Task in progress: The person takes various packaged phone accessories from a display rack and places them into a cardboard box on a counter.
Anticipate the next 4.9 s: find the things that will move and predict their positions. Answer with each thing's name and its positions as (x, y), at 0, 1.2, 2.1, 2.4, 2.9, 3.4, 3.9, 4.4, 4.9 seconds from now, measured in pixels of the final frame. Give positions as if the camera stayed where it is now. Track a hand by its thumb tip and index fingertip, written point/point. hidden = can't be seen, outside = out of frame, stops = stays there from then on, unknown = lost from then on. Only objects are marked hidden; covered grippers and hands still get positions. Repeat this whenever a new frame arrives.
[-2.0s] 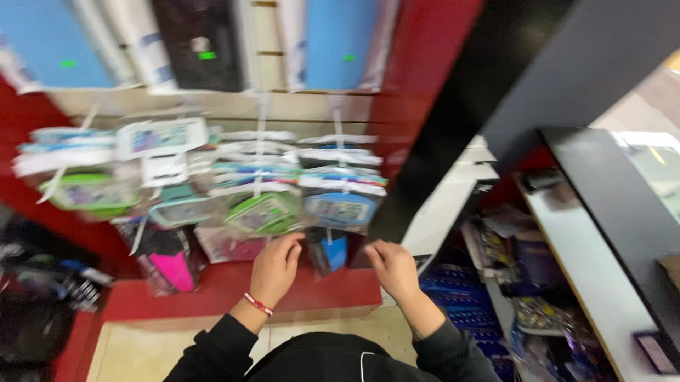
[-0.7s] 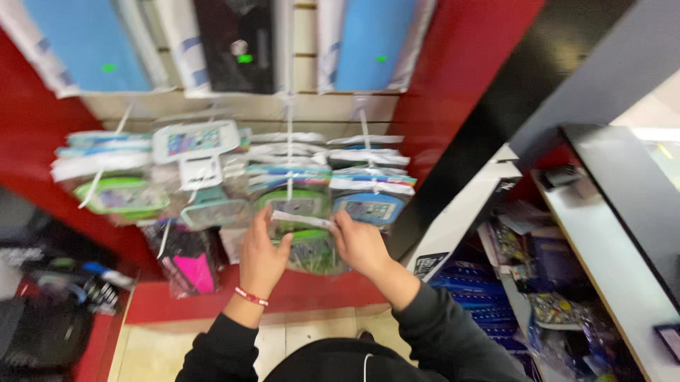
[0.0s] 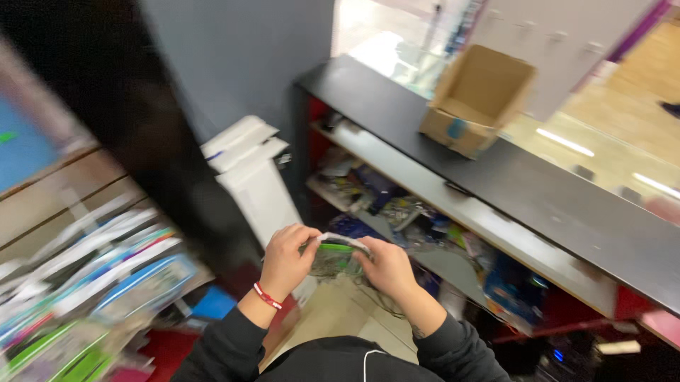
packaged green phone armband: (336, 258) (487, 69) (476, 78) (491, 74) (489, 79) (492, 67) stops
left hand: (321, 240)/(321, 238) (445, 155)/(459, 135) (447, 142)/(454, 144) (448, 148)/(452, 146) (445, 150)/(449, 147) (448, 151)/(454, 141) (380, 169)/(382, 164) (265, 242)/(261, 248) outside/(69, 381)
right hand: (355, 256)/(354, 245) (518, 70)/(517, 64) (495, 82)/(515, 39) (453, 111)/(456, 101) (452, 119)/(457, 104) (454, 111)/(457, 97) (412, 155)/(405, 155) (296, 237)/(287, 235) (112, 346)/(101, 342)

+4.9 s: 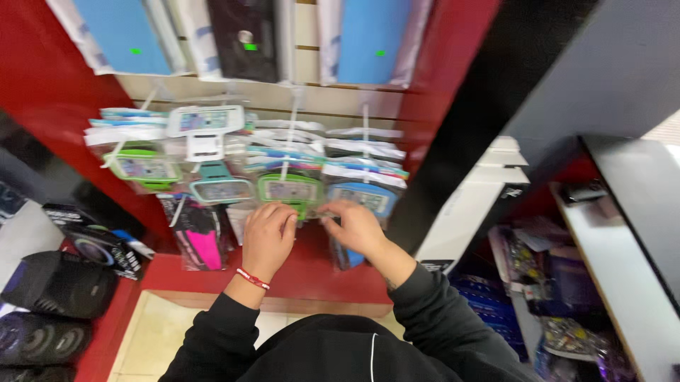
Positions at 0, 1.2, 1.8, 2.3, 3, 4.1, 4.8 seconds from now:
packaged green phone armband with colorful header: (289, 191) (274, 198) (361, 208) (575, 311) outside outside outside
left hand: (294, 217)/(296, 217) (264, 183)/(260, 164) (348, 186)/(352, 183) (556, 274)/(560, 270) outside outside outside
right hand: (324, 220)/(320, 211) (287, 184)/(289, 179) (403, 212)/(411, 201) (598, 332)/(602, 325) outside outside outside

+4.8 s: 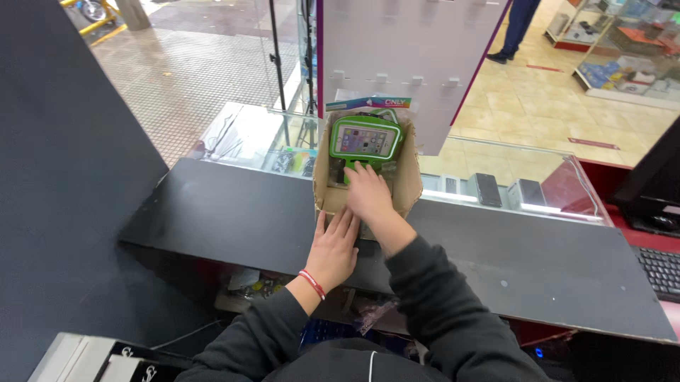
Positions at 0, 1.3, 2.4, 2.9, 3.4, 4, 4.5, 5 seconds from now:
packaged green phone armband with colorful header: (365, 141) (354, 126) stops
packaged green phone armband: outside outside outside outside outside outside outside (388, 289)
left hand: (353, 252)/(359, 212) outside outside outside outside outside outside (355, 268)/(345, 251)
right hand: (352, 188)/(346, 170) outside outside outside outside outside (405, 373)/(394, 360) (415, 254)/(411, 250)

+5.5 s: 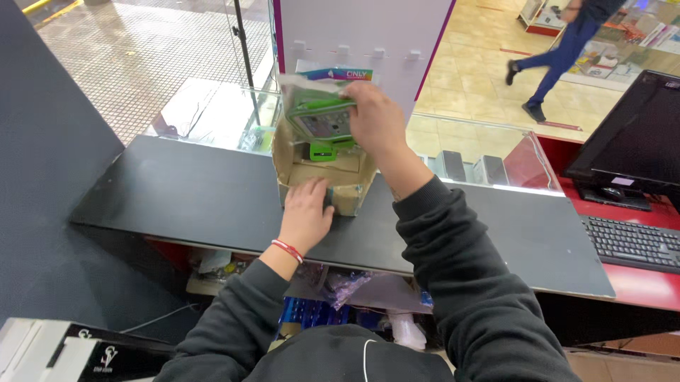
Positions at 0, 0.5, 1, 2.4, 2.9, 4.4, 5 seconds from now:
packaged green phone armband: (322, 120) (325, 131) (331, 124) (329, 105) stops
left hand: (331, 209)/(329, 182) (328, 223)/(334, 183) (328, 224)/(332, 190) outside outside outside outside
right hand: (351, 110)/(346, 93) (346, 98)/(345, 87) (316, 166)/(312, 154) outside outside outside outside

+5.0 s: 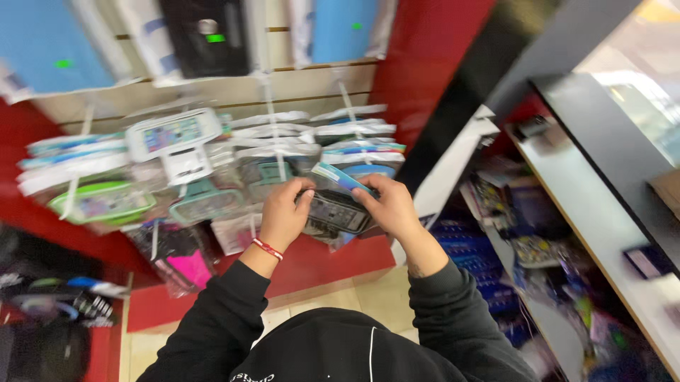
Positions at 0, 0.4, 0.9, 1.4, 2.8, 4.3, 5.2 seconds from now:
packaged black phone armband: (337, 211) (460, 245) (628, 303) outside outside outside outside
left hand: (312, 192)/(315, 187) (441, 213)/(447, 212) (619, 278)/(656, 268) outside outside (459, 218)/(449, 226) (270, 207)/(270, 189)
right hand: (355, 192)/(355, 186) (482, 260)/(484, 250) (635, 314)/(646, 305) outside outside (475, 228)/(468, 224) (297, 176)/(285, 154)

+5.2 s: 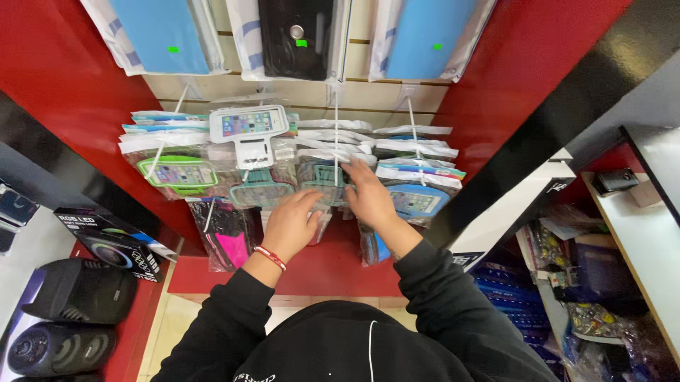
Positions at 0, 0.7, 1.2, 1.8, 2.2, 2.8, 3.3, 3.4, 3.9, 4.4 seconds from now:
packaged teal phone armband: (322, 183) (325, 192) (331, 221) (435, 233) (567, 297) outside outside outside outside outside
left hand: (318, 214)/(322, 196) (306, 205)/(310, 191) (324, 200)/(321, 174) (432, 208)/(431, 211) (573, 269)/(577, 273) outside outside outside outside outside
right hand: (349, 189)/(342, 166) (346, 168)/(348, 166) (352, 193)/(353, 191) (483, 225)/(480, 223) (638, 310)/(645, 308) outside outside outside outside outside

